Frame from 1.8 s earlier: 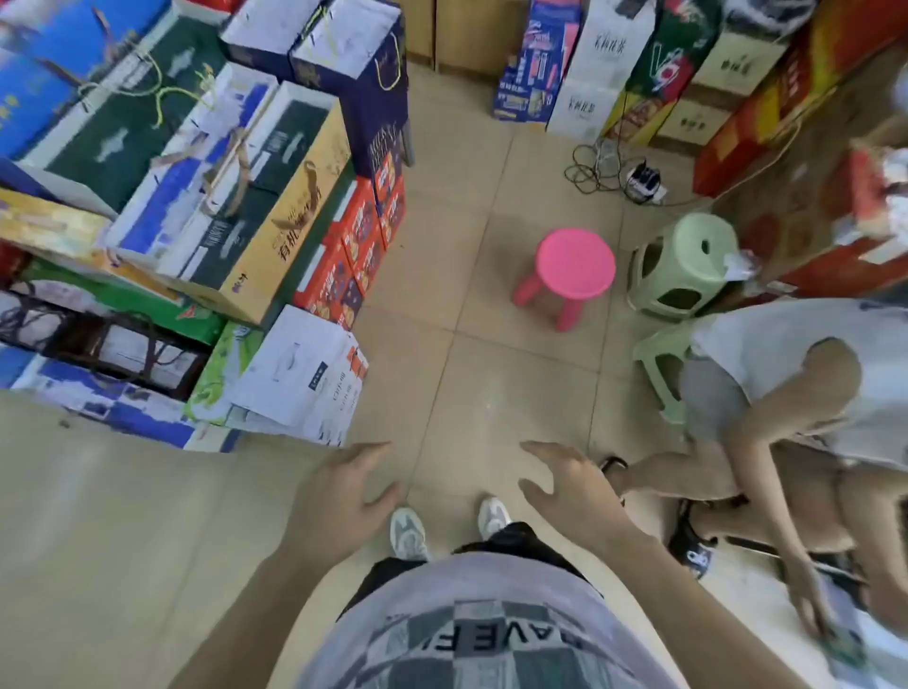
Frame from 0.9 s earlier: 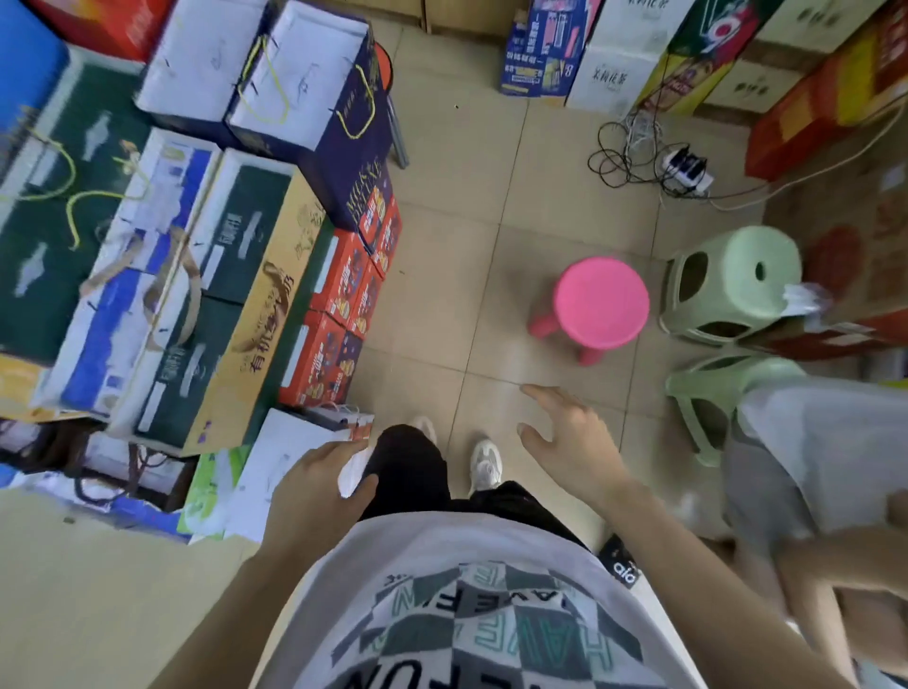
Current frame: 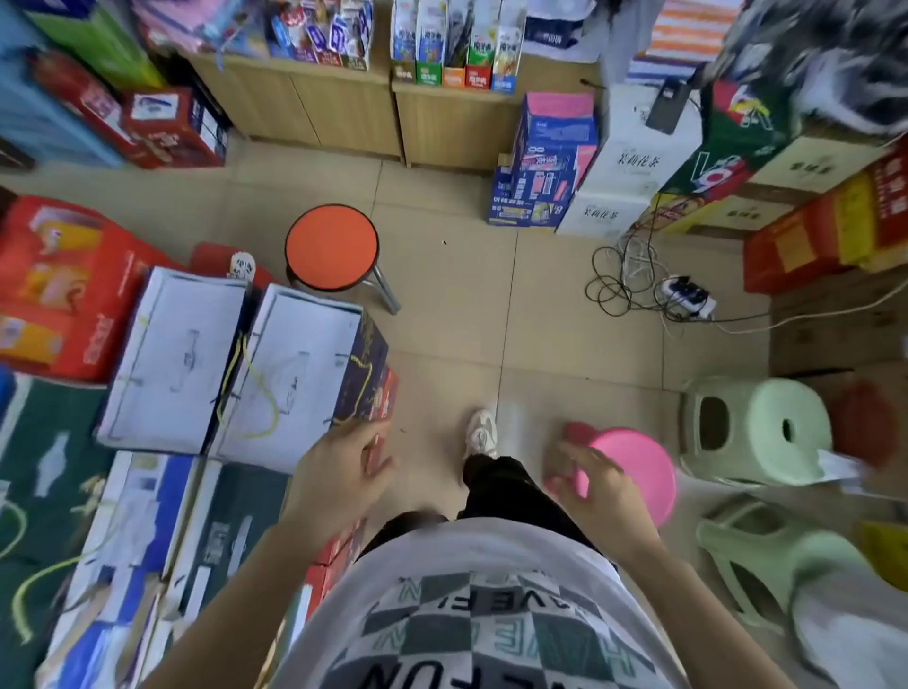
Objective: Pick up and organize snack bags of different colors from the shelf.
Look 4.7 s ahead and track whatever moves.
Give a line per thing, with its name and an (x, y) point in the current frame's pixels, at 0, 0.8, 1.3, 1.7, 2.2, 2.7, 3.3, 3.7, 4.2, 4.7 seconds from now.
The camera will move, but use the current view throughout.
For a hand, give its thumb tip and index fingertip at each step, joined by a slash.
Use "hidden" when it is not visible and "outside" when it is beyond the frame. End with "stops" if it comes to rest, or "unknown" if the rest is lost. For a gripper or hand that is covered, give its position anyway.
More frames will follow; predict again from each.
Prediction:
purple snack packet: hidden hidden hidden (319, 26) (319, 26) (319, 26) (314, 16) outside outside (284, 12)
purple snack packet: hidden hidden hidden hidden hidden (362, 15) (362, 15) (361, 18) outside outside
left hand: (394, 457)/(391, 424) (363, 142)/(356, 128) (352, 20)/(345, 11) unknown
right hand: (558, 485)/(557, 454) (512, 136)/(508, 122) (481, 2)/outside outside outside (349, 6)/outside (350, 37)/(346, 26) (366, 19)/(369, 18) outside outside

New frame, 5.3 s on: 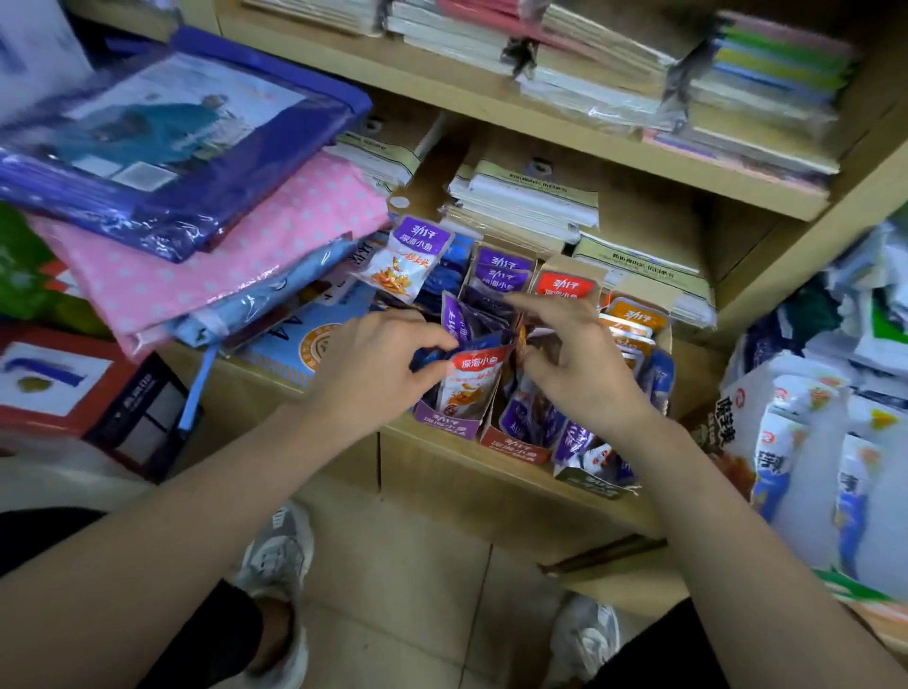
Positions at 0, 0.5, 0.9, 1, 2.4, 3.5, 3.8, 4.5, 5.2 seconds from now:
purple snack packet: (406, 259) (406, 259) (412, 255) (404, 259) (489, 285) hidden hidden (508, 283) (508, 283)
pair of orange snack packets: hidden hidden hidden hidden (403, 283) (446, 249) (546, 290) (681, 336) (663, 324)
purple snack packet: (576, 442) (576, 442) (576, 442) (576, 442) (576, 442) (576, 442) (576, 442) (576, 442) (602, 449)
red snack packet: (472, 379) (474, 390) (478, 409) stops
left hand: (454, 363)/(454, 342) (414, 362)/(426, 324) (392, 286)/(393, 254) (387, 302)/(392, 258) (390, 262)/(394, 260) (379, 217)/(385, 213) (483, 259)/(499, 240) (510, 365)/(553, 345) (612, 452)/(642, 416)
right hand: (529, 348)/(510, 294) (498, 382)/(501, 372) (461, 395)/(441, 322) (453, 393)/(427, 332) (507, 294)/(497, 263) (526, 278)/(552, 243) (548, 315)/(553, 296) (708, 340)/(700, 340) (668, 330)/(664, 331)

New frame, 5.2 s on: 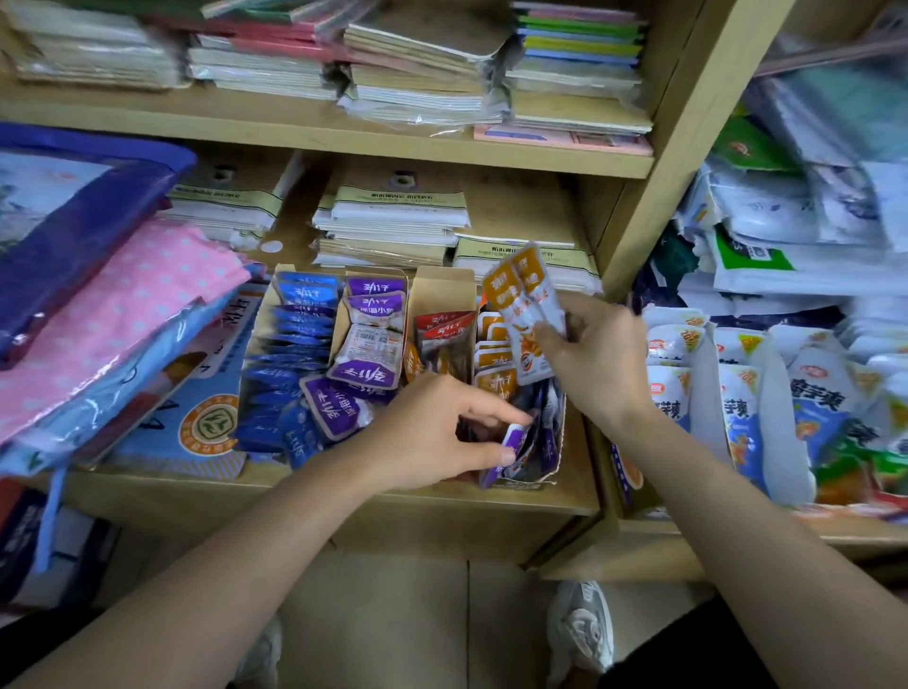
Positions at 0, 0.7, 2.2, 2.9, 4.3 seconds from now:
pair of orange snack packets: (525, 313) (499, 369) hidden (491, 365) (491, 365)
purple snack packet: (506, 449) (494, 451) (351, 320) (365, 355) (365, 355)
left hand: (511, 452)/(531, 407) (467, 383)/(481, 357) (294, 298)/(309, 279) (247, 433)/(249, 433) (286, 403)/(309, 384)
right hand: (538, 315)/(538, 316) (480, 403)/(473, 341) (361, 306)/(350, 296) (288, 495)/(247, 406) (374, 467)/(370, 442)

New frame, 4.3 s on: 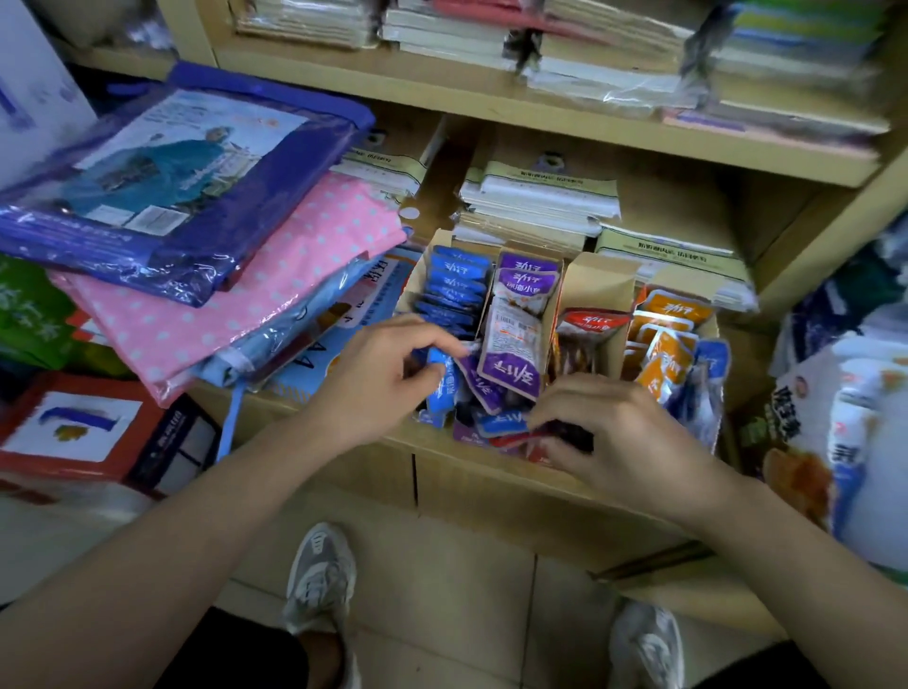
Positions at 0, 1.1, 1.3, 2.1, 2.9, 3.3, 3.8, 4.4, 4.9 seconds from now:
red snack packet: (519, 442) (594, 315) (660, 254) (589, 331) stops
blue snack packet: (440, 386) (444, 397) (444, 396) (445, 394) (462, 321) (423, 268) (402, 252) (408, 290) (399, 296)
blue snack packet: (501, 423) (505, 395) (518, 407) (513, 414) (513, 386) (508, 390) (503, 391) (539, 255) (440, 249)
left hand: (439, 366)/(466, 352) (477, 371)/(487, 365) (495, 395)/(503, 387) (459, 413)/(447, 390) (440, 317)/(448, 307) (392, 271)/(400, 259) (361, 227)/(372, 213) (379, 283)/(371, 296) (383, 293)/(377, 275)
right hand: (531, 446)/(524, 421) (665, 293)/(683, 302) (729, 251)/(737, 256) (538, 430)/(524, 364) (517, 367)/(517, 327) (529, 377)/(520, 360) (511, 392)/(507, 362) (566, 251)/(571, 242) (444, 224)/(427, 224)

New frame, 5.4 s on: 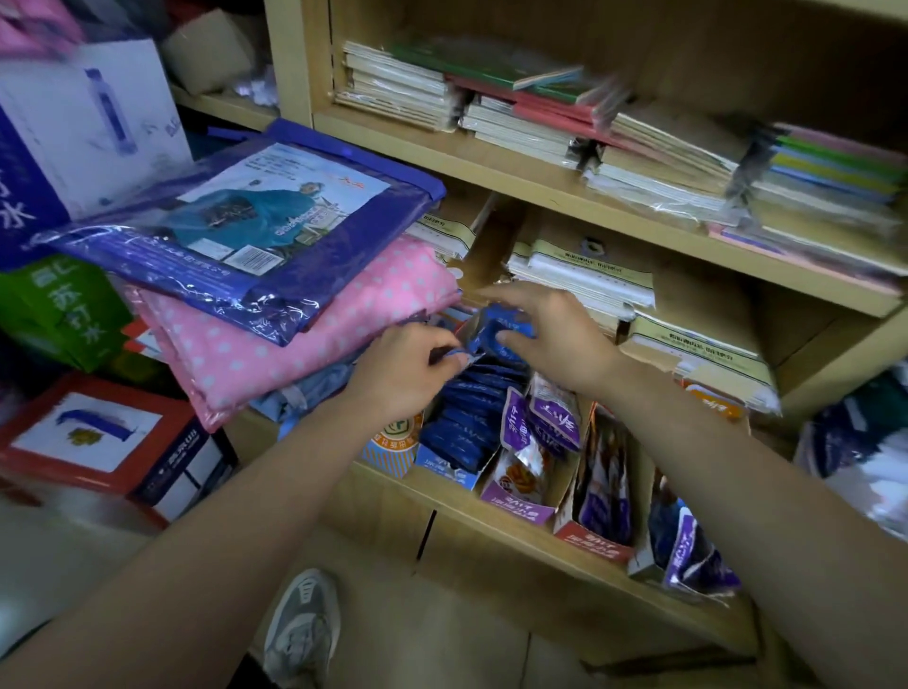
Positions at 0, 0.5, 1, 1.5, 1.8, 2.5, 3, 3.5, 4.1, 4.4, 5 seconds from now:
purple snack packet: (519, 429) (543, 417) (559, 407) (567, 409) (567, 409) (567, 409) (567, 409) hidden hidden hidden hidden
blue snack packet: (454, 355) (459, 361) (458, 373) stops
purple snack packet: hidden hidden hidden (637, 499) (637, 499) (659, 513) (738, 464) (734, 384) (559, 396) (567, 409) (567, 409)
orange snack packet: hidden hidden hidden hidden hidden (617, 482) (621, 488) (571, 384) (485, 310) (514, 309) (494, 317)
purple snack packet: hidden hidden hidden (605, 503) (605, 503) hidden hidden (538, 424) (470, 356) (497, 359) (641, 358)
left hand: (465, 355)/(459, 360) (474, 367)/(470, 329) (516, 504)/(520, 489) (552, 477)/(558, 444) (582, 470)/(556, 456) (635, 523)/(582, 497) (605, 478)/(607, 478) (512, 343)/(519, 353) (420, 292)/(426, 298) (446, 301)/(451, 310) (429, 301)/(435, 305)
right hand: (501, 336)/(475, 294) (559, 425)/(556, 385) (580, 404)/(579, 364) (626, 506)/(611, 442) (662, 547)/(624, 475) (671, 508)/(658, 487) (766, 482)/(761, 465) (779, 405)/(763, 414) (576, 410)/(567, 407) (590, 399)/(594, 369) (675, 366)/(671, 366)

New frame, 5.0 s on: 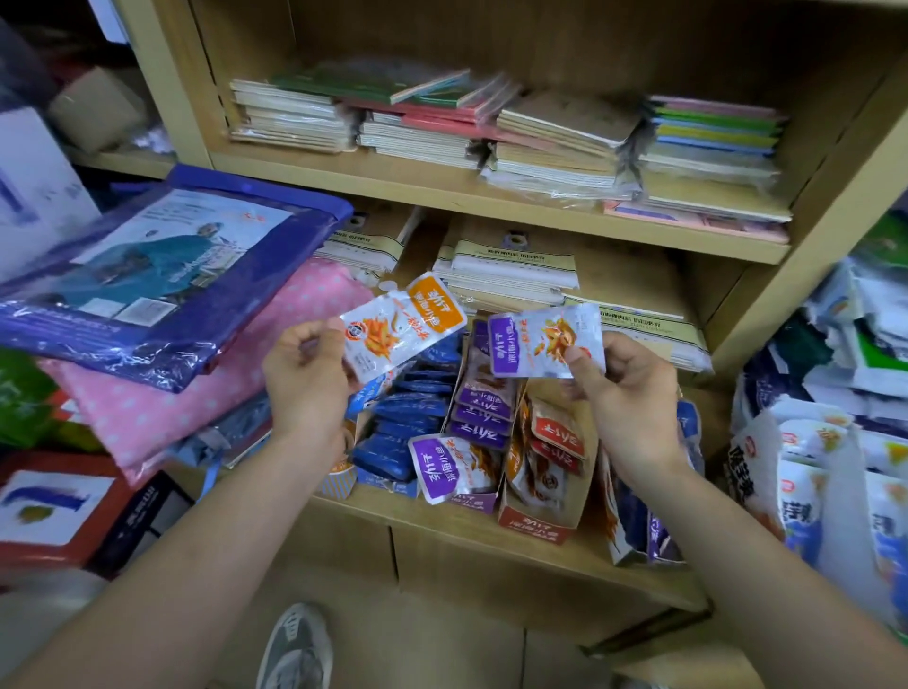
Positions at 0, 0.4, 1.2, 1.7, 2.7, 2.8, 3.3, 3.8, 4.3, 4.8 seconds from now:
red snack packet: (556, 429) (556, 429) (556, 429) (556, 429) (556, 429) (556, 429) (556, 429) (564, 433) (563, 391) (568, 391)
orange snack packet: (402, 327) (438, 338) (729, 370) (674, 381) (642, 396) (643, 403) (652, 401) (639, 420) stops
purple snack packet: (546, 342) (483, 399) (493, 398) (493, 398) (493, 398) (493, 398) hidden hidden hidden hidden
left hand: (333, 321)/(337, 325) (368, 325)/(371, 334) (687, 552)/(653, 441) (678, 513)/(672, 460) (625, 405)/(601, 426) (626, 410)/(598, 430) (556, 417)/(567, 396) (560, 476)/(562, 416) (559, 357)/(563, 343) (544, 371)/(536, 355)
right hand: (574, 345)/(570, 346) (508, 411)/(513, 368) (767, 362)/(773, 368) (713, 366)/(698, 364) (644, 553)/(630, 458) (633, 563)/(623, 469) (653, 500)/(667, 417) (653, 468)/(651, 418) (649, 464)/(651, 412) (647, 463)/(659, 400)

